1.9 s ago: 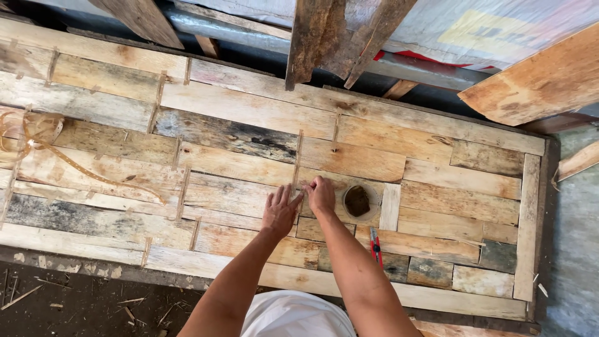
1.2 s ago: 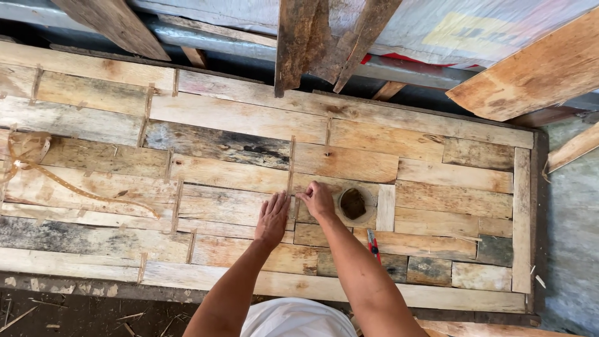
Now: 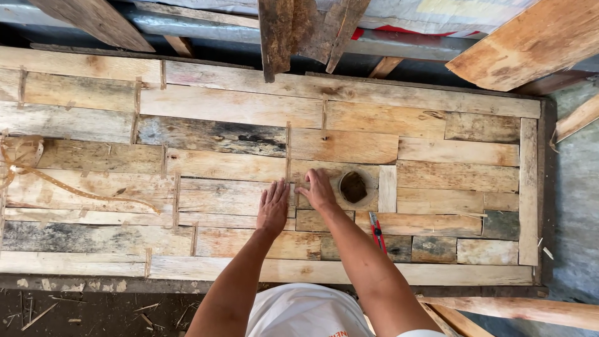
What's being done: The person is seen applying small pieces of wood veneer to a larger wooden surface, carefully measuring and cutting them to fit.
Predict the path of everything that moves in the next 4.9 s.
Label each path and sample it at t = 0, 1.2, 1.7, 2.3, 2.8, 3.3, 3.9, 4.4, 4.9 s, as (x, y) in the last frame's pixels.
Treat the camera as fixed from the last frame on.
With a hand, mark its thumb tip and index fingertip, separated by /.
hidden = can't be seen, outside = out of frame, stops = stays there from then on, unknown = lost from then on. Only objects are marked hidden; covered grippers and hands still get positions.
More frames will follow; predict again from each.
right hand: (296, 190)/(308, 180) (294, 204)/(308, 196) (295, 193)/(308, 195) (293, 187)/(313, 191) (295, 183)/(315, 186) (292, 182)/(314, 186) (294, 181)/(317, 187) (296, 184)/(316, 188) (296, 196)/(311, 190)

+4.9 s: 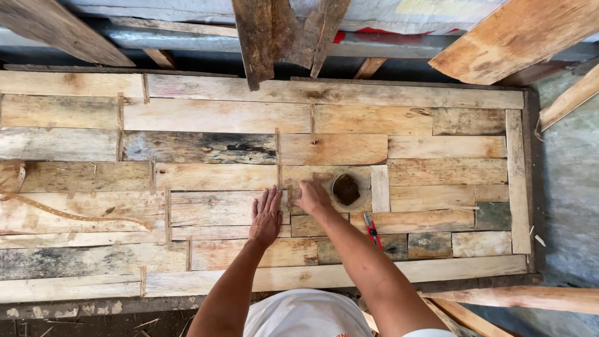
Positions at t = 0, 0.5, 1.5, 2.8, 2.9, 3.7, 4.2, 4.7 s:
left hand: (280, 212)/(279, 190) (280, 212)/(279, 191) (278, 209)/(276, 200) (274, 213)/(274, 205) (274, 213)/(274, 205) (274, 212)/(274, 202) (275, 210)/(275, 196) (295, 223)/(285, 200)
right hand: (288, 203)/(304, 196) (287, 211)/(301, 187) (276, 174)/(284, 156) (274, 164)/(283, 148) (275, 164)/(283, 147) (277, 175)/(284, 157) (292, 167)/(296, 150) (357, 190)/(364, 175)

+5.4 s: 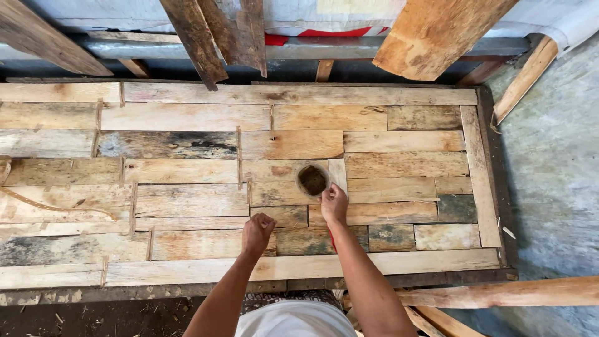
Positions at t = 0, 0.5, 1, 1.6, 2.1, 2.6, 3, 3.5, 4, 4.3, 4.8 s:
clear plastic cup with dark sponge: (314, 180) (364, 166) (353, 170) stops
long curled brown perforated tape: (17, 195) (17, 195) (17, 195) (17, 195) (17, 195) (17, 195) outside outside outside (11, 207) (46, 213)
left hand: (275, 221)/(270, 224) (271, 220)/(270, 223) (266, 231)/(263, 230) (209, 225)/(211, 218) (112, 225)/(121, 202) (105, 219)/(102, 205) (88, 214)/(88, 193) (141, 209)/(146, 202) (198, 231)/(200, 220) (227, 230)/(227, 225) (240, 227)/(238, 229)
right hand: (324, 188)/(325, 181) (369, 178)/(369, 177) (338, 183)/(338, 188) (275, 207)/(269, 207) (186, 221)/(188, 218) (176, 222)/(177, 220) (174, 222)/(177, 220) (163, 221)/(169, 207) (206, 227)/(206, 225) (256, 222)/(256, 221) (305, 208)/(308, 200)

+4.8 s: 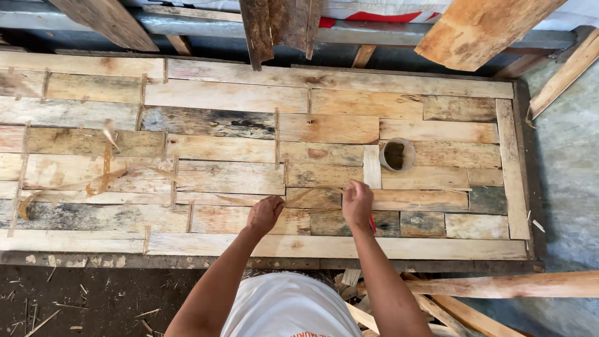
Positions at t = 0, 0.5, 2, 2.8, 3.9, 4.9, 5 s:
long curled brown perforated tape: (117, 173) (138, 171) (156, 177) (163, 172) stops
short strip of brown perforated tape: hidden hidden hidden (282, 175) (326, 178) (381, 166) (388, 161)
left hand: (284, 203)/(281, 205) (273, 194)/(271, 195) (271, 186)/(272, 184) (246, 173)/(233, 144) (324, 188)/(325, 189) (373, 177)/(366, 178) (379, 174)/(372, 178)
right hand: (349, 187)/(352, 180) (319, 186)/(318, 185) (276, 183)/(278, 185) (281, 181)/(285, 176) (341, 178)/(330, 170) (383, 164)/(380, 164) (393, 159)/(392, 157)

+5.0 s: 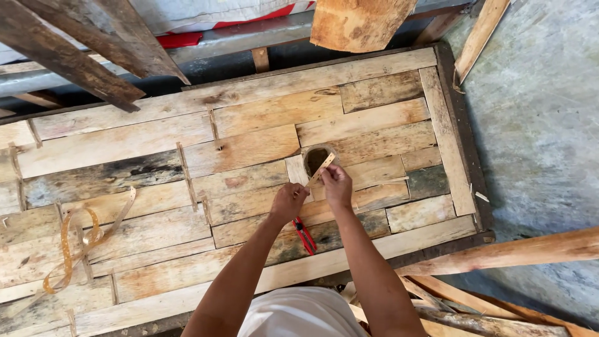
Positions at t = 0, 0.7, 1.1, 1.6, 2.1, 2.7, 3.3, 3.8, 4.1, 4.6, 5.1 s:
short strip of brown perforated tape: (316, 173) (318, 164) (319, 166) (301, 187) (297, 191) (294, 194) (296, 211) (269, 226) (239, 245) (224, 274) (224, 282)
left hand: (308, 190)/(304, 193) (315, 174)/(310, 188) (316, 175)/(309, 191) (292, 199)/(287, 215) (286, 207)/(282, 222) (284, 210)/(280, 226) (283, 225)/(274, 242) (255, 249)/(257, 261) (234, 268)/(231, 269) (220, 283)/(219, 293) (222, 283)/(220, 292)
right hand: (321, 169)/(321, 167) (312, 170)/(341, 156) (315, 165)/(339, 160) (319, 163)/(338, 163) (328, 161)/(338, 154) (320, 185)/(320, 191) (316, 190)/(320, 187) (291, 191)/(291, 192) (244, 197)/(248, 199) (214, 219)/(221, 218) (208, 223)/(214, 222)

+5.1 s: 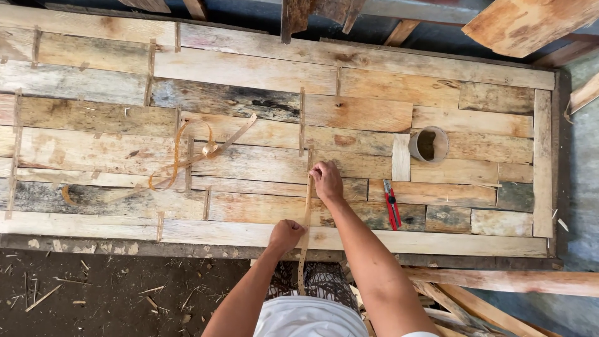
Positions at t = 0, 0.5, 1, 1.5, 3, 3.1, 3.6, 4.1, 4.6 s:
left hand: (305, 229)/(300, 237) (306, 229)/(300, 234) (293, 193)/(293, 170) (295, 188)/(294, 168) (308, 194)/(293, 166) stops

